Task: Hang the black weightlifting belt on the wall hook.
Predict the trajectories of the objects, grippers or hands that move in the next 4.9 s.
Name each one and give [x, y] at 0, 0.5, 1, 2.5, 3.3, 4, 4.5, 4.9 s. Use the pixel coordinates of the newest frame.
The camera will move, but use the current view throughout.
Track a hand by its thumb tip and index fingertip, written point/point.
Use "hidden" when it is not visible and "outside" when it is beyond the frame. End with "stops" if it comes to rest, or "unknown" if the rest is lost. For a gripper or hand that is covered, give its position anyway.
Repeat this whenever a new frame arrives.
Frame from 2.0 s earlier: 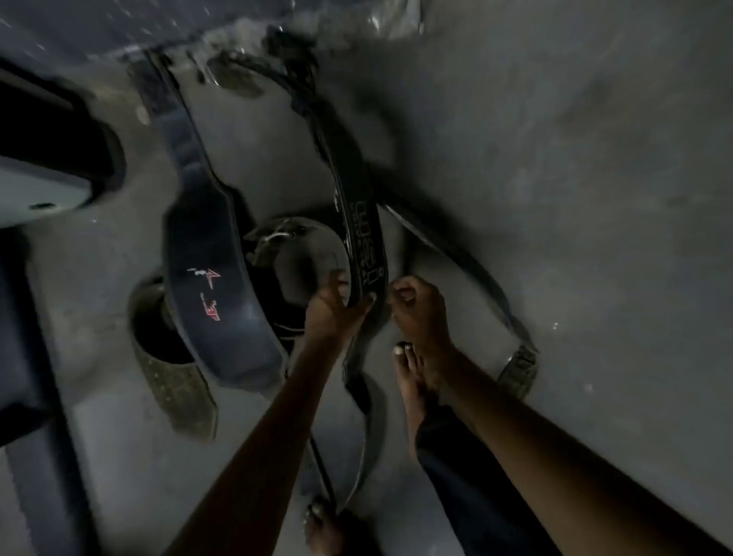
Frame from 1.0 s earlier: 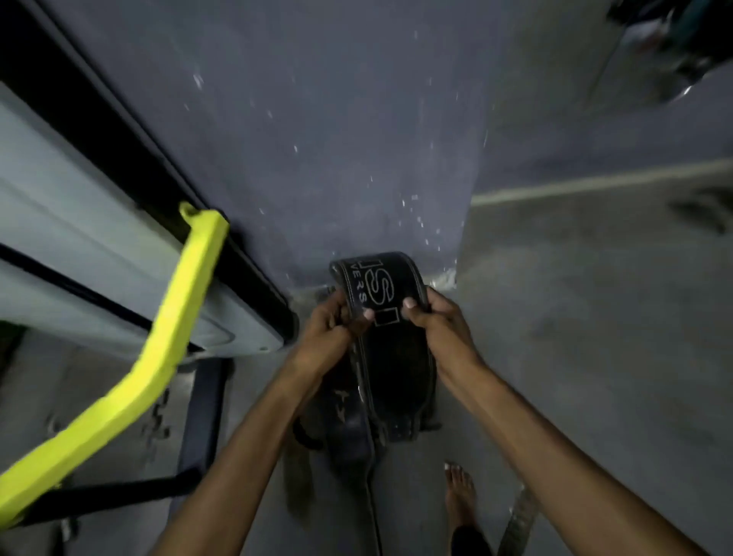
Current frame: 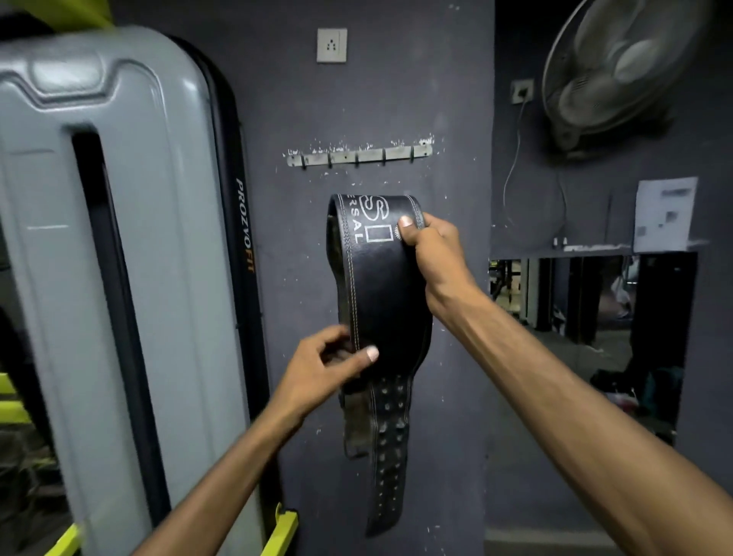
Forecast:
black USI weightlifting belt: [380, 258] [370, 264] [344, 281] [380, 396] [404, 392] [403, 356] [377, 340] [395, 322]
left hand: [378, 350]/[369, 337] [349, 197]/[350, 207] [322, 246]/[325, 234] [366, 214]/[370, 227] [367, 195]/[392, 217] [395, 250]/[400, 247] [391, 249]/[386, 248] [401, 243]/[390, 223]
right hand: [401, 230]/[387, 231] [379, 271]/[372, 248] [362, 182]/[337, 233] [377, 242]/[372, 247] [398, 268]/[389, 260] [413, 230]/[419, 238] [400, 240]/[402, 242] [411, 237]/[417, 218]

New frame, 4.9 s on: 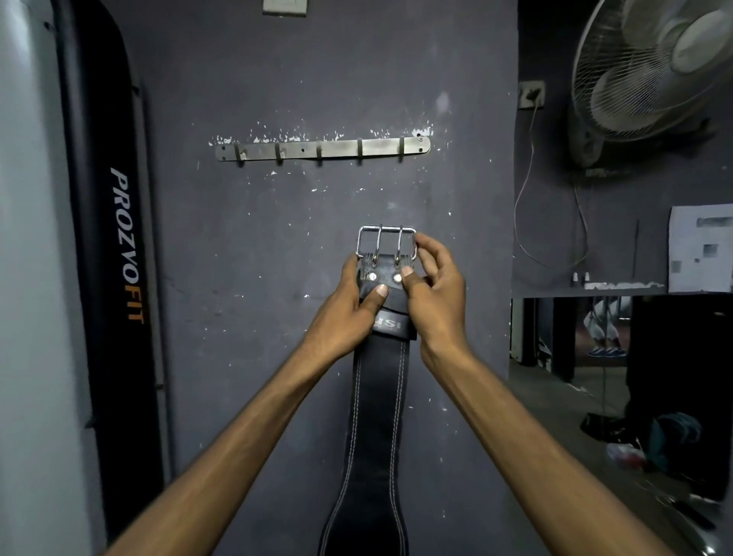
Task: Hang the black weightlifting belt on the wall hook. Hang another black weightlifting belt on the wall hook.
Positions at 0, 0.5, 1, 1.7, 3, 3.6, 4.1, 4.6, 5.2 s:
black USI weightlifting belt: [373, 441] [433, 336] [415, 316] [401, 387] hidden hidden hidden [434, 451] [434, 451]
black USI weightlifting belt: hidden hidden hidden hidden outside outside outside outside [530, 416]
left hand: [385, 286]/[367, 250] [407, 206]/[383, 183] [399, 181]/[387, 181] [395, 281]/[382, 249] outside outside outside outside outside
right hand: [404, 275]/[414, 242] [428, 195]/[429, 170] [409, 173]/[411, 149] [418, 256]/[423, 228] outside outside outside outside [558, 409]/[542, 390]

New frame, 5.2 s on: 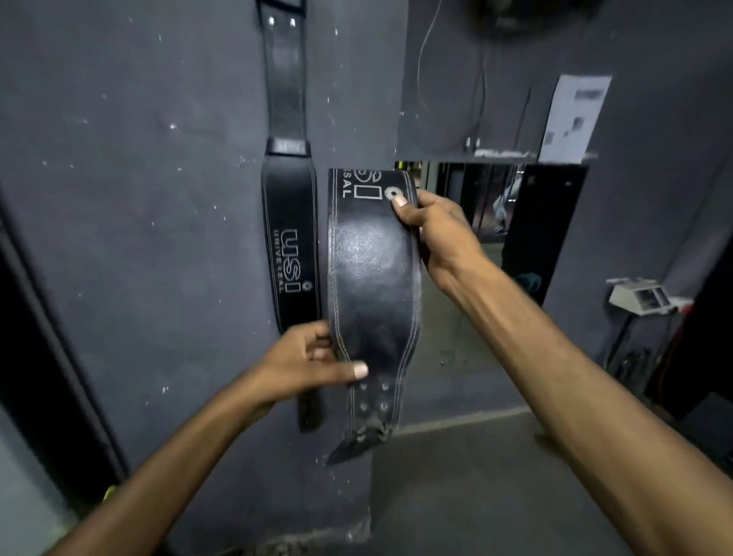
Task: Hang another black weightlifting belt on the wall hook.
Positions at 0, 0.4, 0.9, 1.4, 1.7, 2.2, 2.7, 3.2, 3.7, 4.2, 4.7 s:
black USI weightlifting belt: [372, 218] [397, 155] [409, 122] [386, 164] [413, 214] [371, 300] [382, 318] [364, 300] [337, 279] [281, 257] [269, 241]
left hand: [366, 372]/[360, 348] [375, 111]/[366, 126] [395, 84]/[395, 52] outside/[368, 35] [367, 10]/[379, 2] outside/[374, 11] [390, 32]/[392, 63] [376, 23]/[384, 45] [353, 84]/[333, 97] [261, 126]/[266, 99] [180, 77]/[190, 51]
right hand: [393, 209]/[386, 199] [426, 123]/[412, 126] [471, 48]/[434, 104] [421, 53]/[401, 45] outside/[429, 22] [410, 41]/[419, 19] outside/[413, 4] outside/[415, 33] outside/[374, 26] [289, 0]/[306, 19] [253, 49]/[263, 40]

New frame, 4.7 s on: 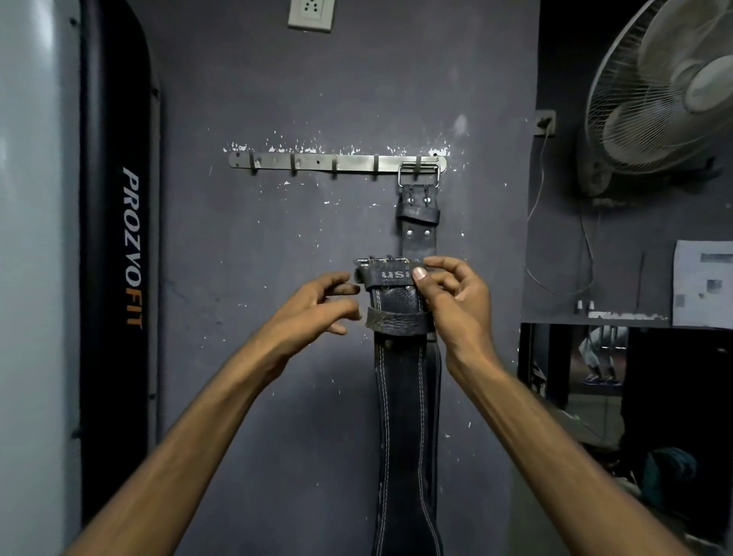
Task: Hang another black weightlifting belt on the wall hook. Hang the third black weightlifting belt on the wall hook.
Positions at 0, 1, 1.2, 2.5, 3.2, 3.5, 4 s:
black USI weightlifting belt: [402, 447] [376, 332] [373, 339] hidden hidden hidden hidden
left hand: [361, 309]/[362, 276] [366, 179]/[354, 174] [365, 195]/[352, 180] outside outside outside outside
right hand: [417, 274]/[424, 265] [390, 173]/[392, 175] [387, 185]/[394, 182] outside outside outside outside

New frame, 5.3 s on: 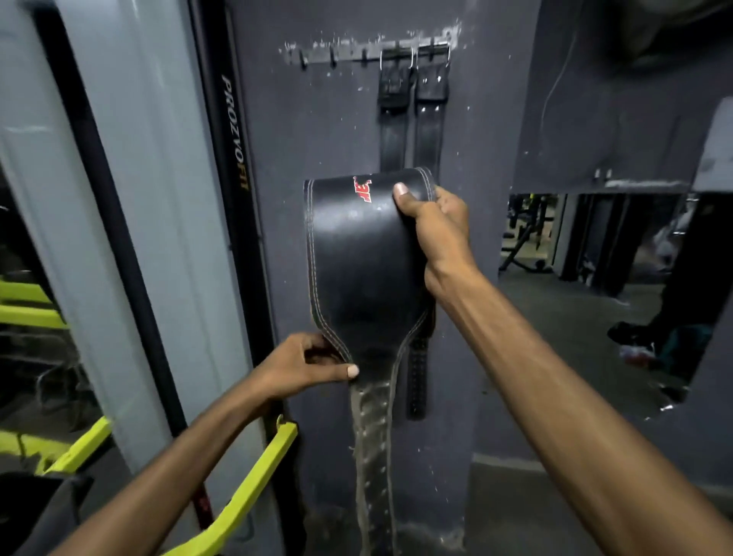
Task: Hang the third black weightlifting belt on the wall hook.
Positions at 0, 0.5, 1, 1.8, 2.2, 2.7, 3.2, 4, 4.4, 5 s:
wide black weightlifting belt with red logo: [366, 229] [345, 180] [326, 200] [345, 263] [342, 336] [364, 372] [363, 378] [378, 336] [366, 289] [350, 240]
left hand: [358, 373]/[354, 364] [302, 121]/[311, 127] [288, 147]/[303, 150] [314, 142]/[327, 137] [303, 104]/[332, 133] [326, 176]/[336, 135] [343, 120]/[359, 159] [359, 169]/[375, 195] [347, 165]/[332, 153] [344, 118]/[337, 107]
right hand: [391, 189]/[397, 210] [361, 144]/[376, 157] [371, 156]/[356, 191] [399, 97]/[388, 113] [374, 125]/[372, 109] [364, 80]/[374, 125] [372, 191]/[377, 202] [388, 174]/[395, 144] [368, 160]/[380, 135] [362, 119]/[376, 94]

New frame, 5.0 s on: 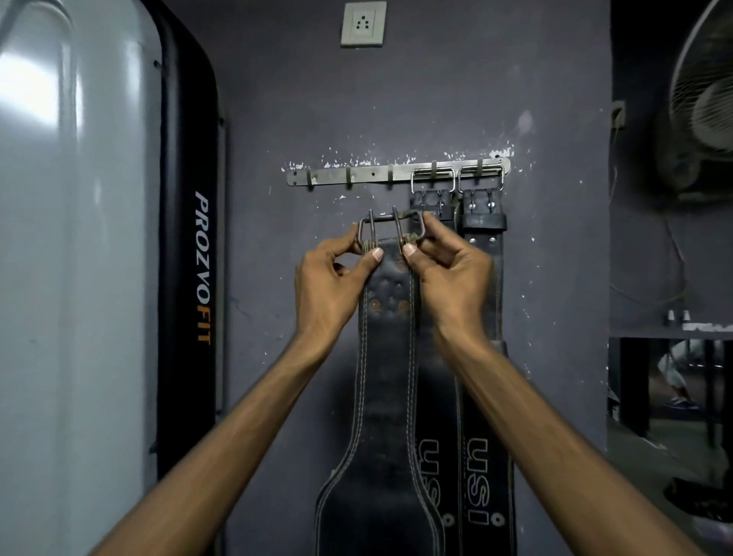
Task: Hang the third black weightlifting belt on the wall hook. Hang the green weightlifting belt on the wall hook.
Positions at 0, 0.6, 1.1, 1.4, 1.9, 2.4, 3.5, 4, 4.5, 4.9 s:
wide black weightlifting belt with red logo: [380, 470] [387, 375] [388, 399] [382, 441] stops
left hand: [375, 251]/[363, 234] [385, 181]/[378, 185] [386, 224]/[378, 196] [371, 256]/[364, 228] [332, 484]/[331, 445] outside unknown
right hand: [404, 253]/[426, 217] [400, 179]/[402, 174] [399, 208]/[409, 184] [400, 236]/[396, 209] [394, 446]/[382, 429] outside unknown

